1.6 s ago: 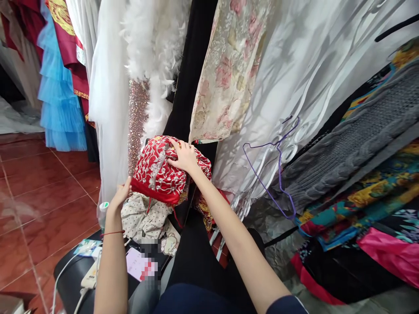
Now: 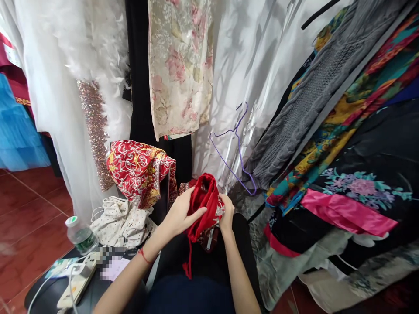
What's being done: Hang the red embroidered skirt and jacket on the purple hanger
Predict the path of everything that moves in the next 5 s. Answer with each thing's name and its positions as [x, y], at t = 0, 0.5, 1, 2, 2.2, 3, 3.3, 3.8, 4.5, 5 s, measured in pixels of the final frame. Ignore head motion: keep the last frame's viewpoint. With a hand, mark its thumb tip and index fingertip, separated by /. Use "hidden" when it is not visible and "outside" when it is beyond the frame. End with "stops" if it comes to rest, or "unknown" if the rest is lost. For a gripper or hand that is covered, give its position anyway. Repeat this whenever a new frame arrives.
red embroidered skirt: [204, 212] [203, 210] [223, 200] [236, 195] [237, 194] [233, 181] [226, 186] [227, 192] [225, 180] [224, 178]
purple wire hanger: [236, 150] [236, 150] [236, 150] [236, 150] [236, 150] [236, 150] [236, 150] [236, 150] [234, 140] [236, 139]
left hand: [201, 208]/[197, 188] [207, 184]/[208, 184] [220, 161]/[219, 163] [223, 157]/[218, 161] [217, 158]/[214, 163] [217, 168]/[211, 171] [214, 162]/[210, 166] [197, 175]/[196, 176] [183, 144]/[181, 146] [185, 145]/[183, 146]
right hand: [218, 202]/[214, 196] [218, 221]/[207, 197] [242, 224]/[238, 215] [277, 201]/[264, 203] [283, 201]/[269, 200] [268, 145]/[260, 144] [247, 151]/[247, 148] [246, 153]/[252, 157] [257, 154]/[258, 158] [266, 153]/[263, 156]

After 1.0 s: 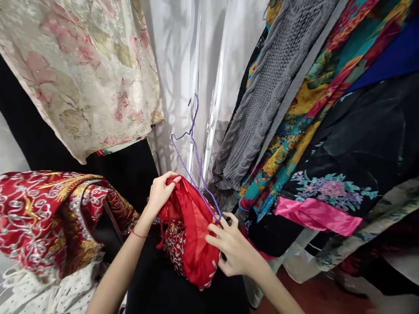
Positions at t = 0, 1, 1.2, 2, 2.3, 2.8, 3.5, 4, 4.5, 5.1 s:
red embroidered skirt: [188, 234] [203, 225] [203, 223] [196, 208] [188, 216] [193, 216] [186, 206] [183, 206] [184, 212] [176, 206]
purple wire hanger: [193, 157] [193, 157] [193, 157] [193, 157] [193, 157] [193, 157] [191, 148] [193, 148] [191, 150] [191, 153]
left hand: [178, 178]/[178, 180] [182, 170]/[178, 176] [175, 174]/[173, 179] [176, 187]/[170, 193] [171, 182]/[166, 187] [157, 196]/[157, 196] [124, 163]/[121, 167] [122, 168]/[118, 170] [119, 177]/[115, 181] [116, 172]/[113, 177]
right hand: [215, 261]/[208, 249] [249, 225]/[236, 228] [256, 224]/[241, 223] [229, 154]/[220, 153] [207, 163]/[207, 159] [206, 167]/[214, 169] [220, 164]/[222, 166] [229, 162]/[227, 164] [167, 203]/[169, 184] [184, 267]/[189, 261]

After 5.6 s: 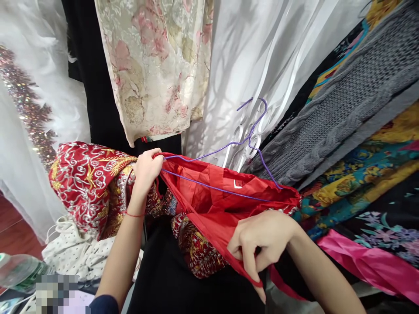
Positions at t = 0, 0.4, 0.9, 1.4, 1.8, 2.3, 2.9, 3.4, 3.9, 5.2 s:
red embroidered skirt: [216, 209] [215, 207] [224, 213] [224, 208] [224, 210] [226, 208] [228, 206] [229, 207] [230, 207] [233, 209]
purple wire hanger: [236, 157] [238, 157] [247, 147] [254, 145] stops
left hand: [160, 159]/[159, 163] [161, 157]/[162, 161] [185, 162]/[180, 166] unknown
right hand: [250, 277]/[262, 289] [227, 246]/[214, 253] [208, 151]/[203, 151] [217, 153]/[212, 153] [198, 158]/[206, 153] [203, 153]/[205, 156] [205, 152]/[205, 154] [204, 153]/[205, 155] [204, 155]/[204, 158] [205, 154]/[206, 162]

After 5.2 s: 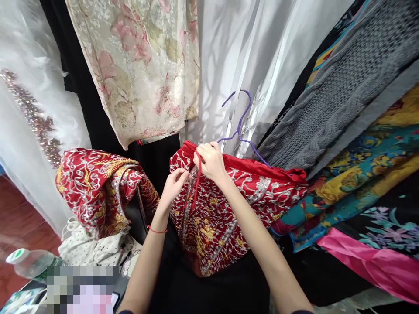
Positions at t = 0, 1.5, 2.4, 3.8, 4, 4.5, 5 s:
left hand: [190, 172]/[189, 176] [185, 176]/[186, 173] [198, 176]/[198, 172] [191, 185]/[196, 179] [191, 170]/[198, 180] [195, 172]/[196, 168] [194, 165]/[193, 170]
right hand: [193, 153]/[196, 160] [186, 174]/[183, 175] [203, 166]/[200, 161] [199, 164]/[200, 176] [194, 170]/[196, 185] [192, 165]/[195, 185] [189, 170]/[191, 187]

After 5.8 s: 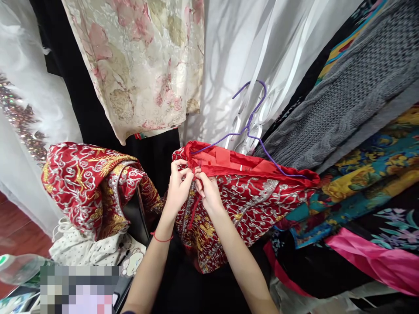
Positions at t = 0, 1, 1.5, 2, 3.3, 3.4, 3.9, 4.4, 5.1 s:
left hand: [192, 173]/[186, 166] [191, 178]/[193, 177] [189, 199]/[193, 216] [191, 183]/[198, 173] [188, 159]/[189, 162] [198, 167]/[197, 169] [204, 170]/[201, 173] [182, 156]/[180, 155] [184, 160]/[186, 159]
right hand: [196, 172]/[198, 180] [193, 180]/[204, 185] [206, 171]/[207, 175] [197, 173]/[199, 181] [203, 171]/[201, 165] [206, 168]/[201, 164] [205, 167]/[198, 166] [223, 163]/[218, 164] [237, 171]/[230, 171]

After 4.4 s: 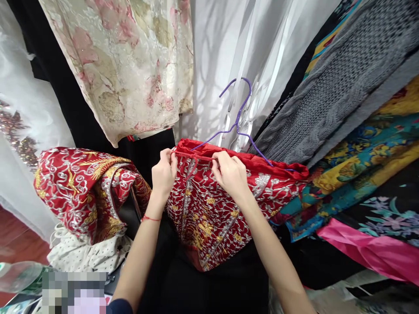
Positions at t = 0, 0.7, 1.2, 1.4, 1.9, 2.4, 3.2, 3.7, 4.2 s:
red embroidered skirt: [220, 205] [221, 204] [222, 203] [221, 202] [218, 191] [211, 201] [216, 204] [215, 216] [217, 218]
purple wire hanger: [236, 137] [236, 137] [233, 134] [230, 133] [230, 124] [227, 132] [233, 134] stops
left hand: [174, 156]/[173, 155] [177, 161]/[179, 159] [183, 149]/[187, 148] [177, 145]/[181, 145] [163, 141]/[166, 138] [165, 146]/[166, 145] [181, 157]/[180, 146] [166, 199]/[164, 175] [124, 212]/[137, 219]
right hand: [215, 161]/[211, 162] [229, 168]/[223, 169] [299, 176]/[298, 173] [303, 165]/[297, 167] [290, 134]/[285, 138] [265, 162]/[267, 161] [267, 162]/[273, 164] [256, 169]/[269, 153] [72, 238]/[60, 243]

